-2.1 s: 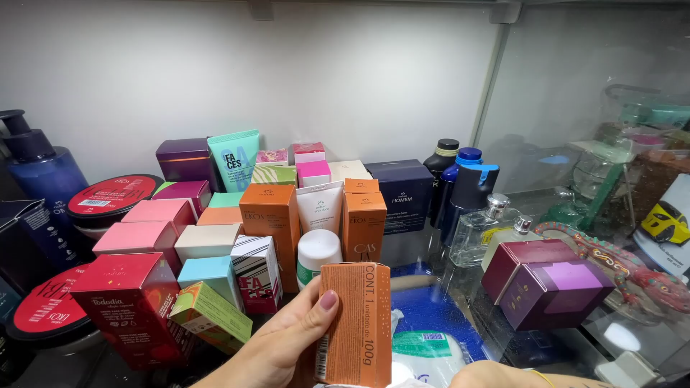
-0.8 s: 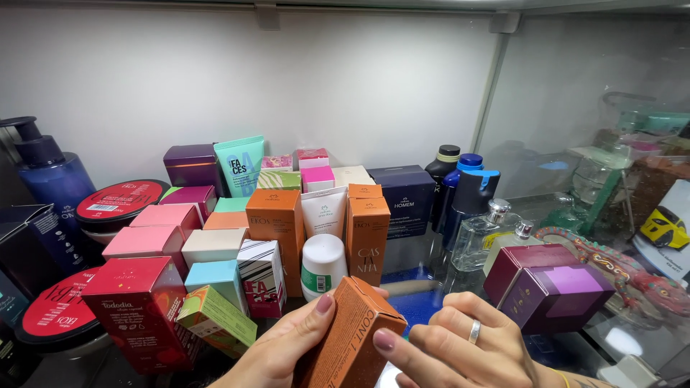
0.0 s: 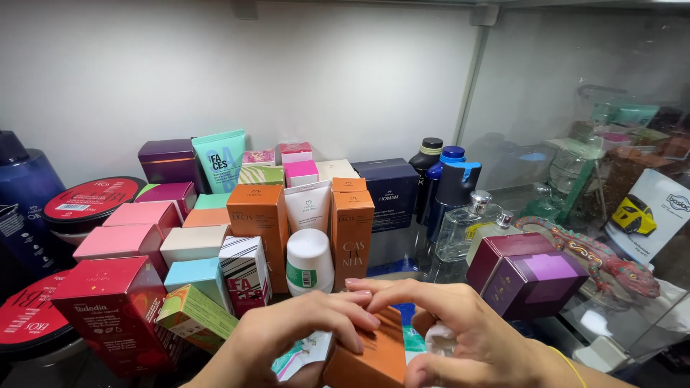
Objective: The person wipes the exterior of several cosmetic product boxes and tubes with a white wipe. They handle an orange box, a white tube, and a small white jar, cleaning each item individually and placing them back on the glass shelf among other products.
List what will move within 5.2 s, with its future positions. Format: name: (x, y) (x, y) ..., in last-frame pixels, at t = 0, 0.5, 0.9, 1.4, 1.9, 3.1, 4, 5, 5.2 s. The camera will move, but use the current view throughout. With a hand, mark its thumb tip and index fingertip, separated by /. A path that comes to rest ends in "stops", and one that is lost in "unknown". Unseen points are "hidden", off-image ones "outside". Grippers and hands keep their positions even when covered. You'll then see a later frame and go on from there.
orange soap box: (369, 350) (392, 366) (524, 342) (536, 324) (549, 321) stops
tall orange Castanha box: (351, 239) (351, 239) (351, 239) (351, 239) (351, 239) (355, 269) (304, 339) (297, 321) (297, 320)
white wipe: (440, 338) (455, 361) hidden hidden hidden (431, 297) hidden hidden hidden
left hand: (331, 344)/(356, 347) outside/(374, 364) (352, 375)/(374, 368) outside/(366, 379) (342, 360)/(353, 367) (332, 331)/(307, 262) (347, 370)/(341, 292) (336, 339)/(321, 310) (332, 337)/(329, 300)
right hand: (405, 364)/(365, 307) (409, 377)/(391, 334) (565, 346)/(537, 306) (581, 327)/(546, 281) (504, 348)/(485, 327) (400, 276)/(376, 241) (336, 346)/(343, 334) (336, 369)/(346, 320) (345, 353)/(361, 340)

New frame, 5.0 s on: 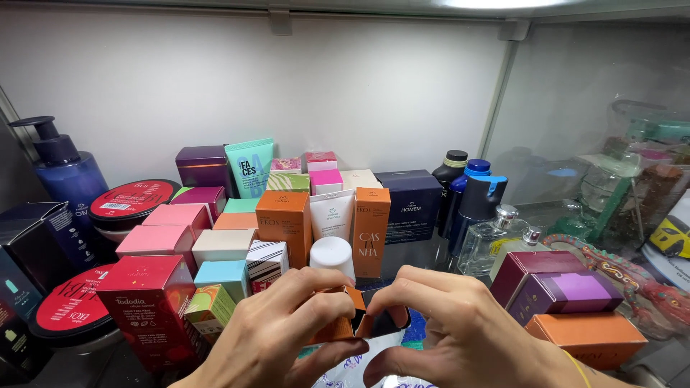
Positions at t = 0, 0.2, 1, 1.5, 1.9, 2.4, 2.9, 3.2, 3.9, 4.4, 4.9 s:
tall orange Castanha box: (329, 321) (328, 320) (321, 335) (330, 311) (348, 348) (360, 354) stops
orange cream tube with black cap: hidden hidden hidden (372, 281) (446, 285) (363, 318) (354, 330) (326, 326) (326, 321) (343, 299) (336, 297)
white wipe: hidden hidden hidden (463, 303) (501, 293) (419, 340) (400, 276) (343, 292) (354, 265) (321, 321) (328, 298)
left hand: (362, 343)/(349, 313) (357, 341)/(357, 304) (368, 359)/(373, 299) (356, 327)/(356, 262) (367, 377)/(370, 297) (352, 310)/(374, 270) (367, 327)/(374, 296) (332, 287)/(363, 269) (329, 286)/(358, 257) (296, 255)/(358, 254) (292, 258)/(353, 255)
right hand: (361, 373)/(373, 325) (373, 357)/(387, 345) (374, 340)/(388, 349) (422, 278)/(400, 248) (512, 226)/(472, 214) (409, 275)/(378, 266) (413, 291)/(406, 288) (375, 369)/(339, 321) (388, 323)/(354, 287) (358, 381)/(322, 356) (358, 368)/(321, 338)

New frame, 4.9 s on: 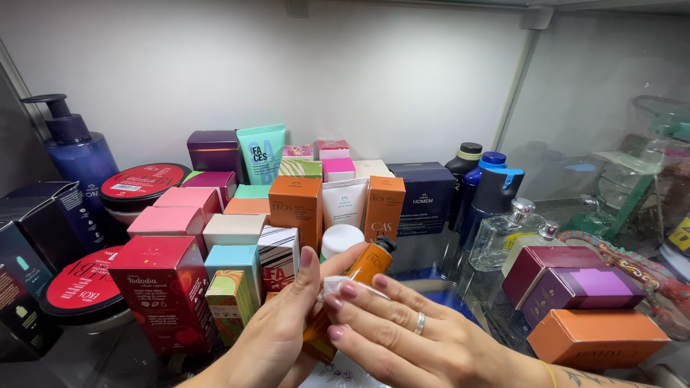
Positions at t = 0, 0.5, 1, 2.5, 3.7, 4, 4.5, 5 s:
orange cream tube with black cap: (350, 289) (340, 278) (352, 285) (340, 285) (339, 323) (339, 294) (343, 277) (340, 297)
white wipe: (343, 289) (317, 338) (338, 321) (341, 295) (365, 267) (375, 275) (386, 276) (384, 286)
left hand: (306, 247)/(367, 246) (319, 255)/(361, 235) (332, 261)/(370, 246) (336, 258)/(370, 276) (353, 285)/(390, 276) (375, 317)/(362, 278) (350, 288)/(370, 255) (376, 327)/(362, 261)
right hand: (374, 361)/(335, 330) (368, 385)/(319, 372) (376, 376)/(342, 359) (376, 359)/(343, 333) (408, 330)/(370, 297) (410, 352)/(382, 309) (429, 320)/(390, 296) (416, 337)/(390, 313)

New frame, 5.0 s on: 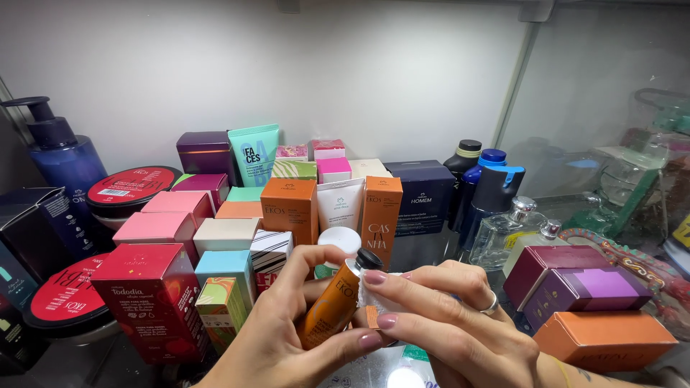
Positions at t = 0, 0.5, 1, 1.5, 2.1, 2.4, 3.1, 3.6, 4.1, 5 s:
tall orange Castanha box: (364, 319) (364, 319) (364, 319) (323, 326) (330, 306) (326, 319) (334, 295) (337, 300) (341, 301) (350, 288)
orange cream tube with black cap: (334, 302) (347, 315) (442, 289) (448, 288) (439, 283) (427, 306) hidden hidden hidden hidden
white wipe: (379, 291) (447, 315) hidden hidden (513, 346) (488, 334) (428, 307) (429, 315) (429, 323) (425, 305)
left hand: (372, 333)/(358, 264) (372, 334)/(386, 305) (355, 314)/(363, 267) (360, 350)/(372, 308) (356, 325)/(363, 253) (368, 354)/(383, 273) (363, 316)/(347, 248) (360, 310)/(361, 269) (367, 324)/(339, 242) (354, 293)/(361, 275)
right hand: (413, 345)/(386, 320) (431, 323)/(397, 245) (515, 275)/(491, 258) (501, 318)/(495, 281) (512, 309)/(511, 276) (492, 307)/(483, 276) (367, 309)/(371, 269) (380, 303)/(367, 278) (383, 318)/(370, 268) (375, 294)/(358, 250)

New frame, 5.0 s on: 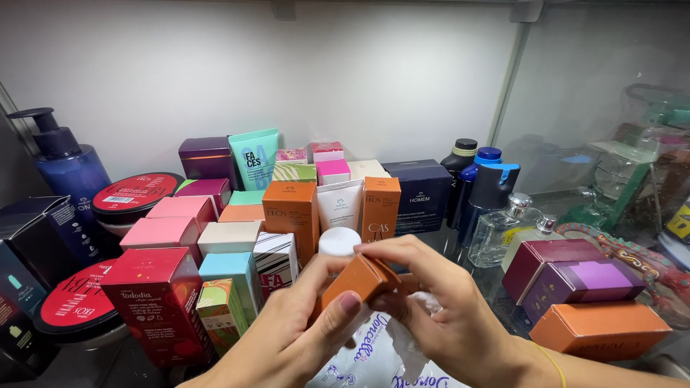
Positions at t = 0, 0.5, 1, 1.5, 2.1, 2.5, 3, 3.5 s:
tall orange Castanha box: (354, 289) (345, 321) (337, 292) (323, 330) (322, 314) (323, 306) (325, 329) (335, 310)
white wipe: (427, 304) (386, 257) (307, 338) (347, 248) (315, 309) (303, 369) (346, 262) (332, 365)
left hand: (357, 294)/(363, 277) (340, 272)/(369, 284) (316, 254)/(342, 258) (333, 263)/(373, 268) (314, 253)/(359, 274) (313, 246)/(349, 290) (330, 263)/(367, 262) (323, 262)/(370, 285)
right hand: (377, 294)/(360, 252) (409, 273)/(392, 268) (361, 383)/(314, 362) (409, 303)/(362, 279) (363, 365)/(322, 343) outside/(316, 378) (408, 326)/(357, 289) outside/(362, 352)

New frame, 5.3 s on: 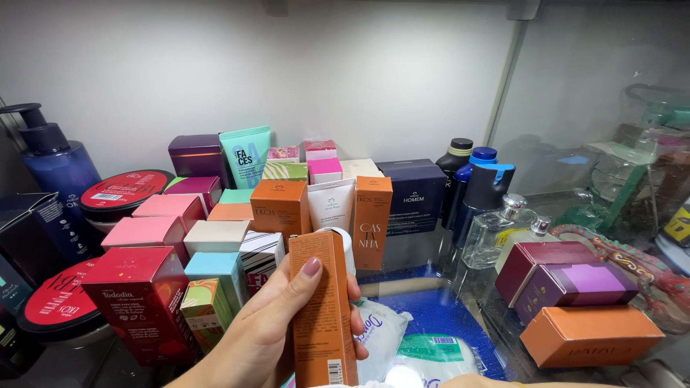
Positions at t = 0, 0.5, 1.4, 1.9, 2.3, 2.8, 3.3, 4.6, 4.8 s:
tall orange Castanha box: (321, 310) (325, 307) hidden hidden (439, 206) stops
tall orange Castanha box: (371, 222) (371, 222) (371, 222) (371, 222) (390, 245) (416, 275) (330, 314) (322, 322) (328, 321)
left hand: (318, 256)/(335, 263) (329, 291)/(319, 214) (475, 199)/(461, 167) (434, 190)/(453, 162) (378, 215)/(385, 216) (419, 284)/(388, 291) (353, 333)/(359, 223) (364, 335)/(358, 268) (365, 337)/(360, 269)

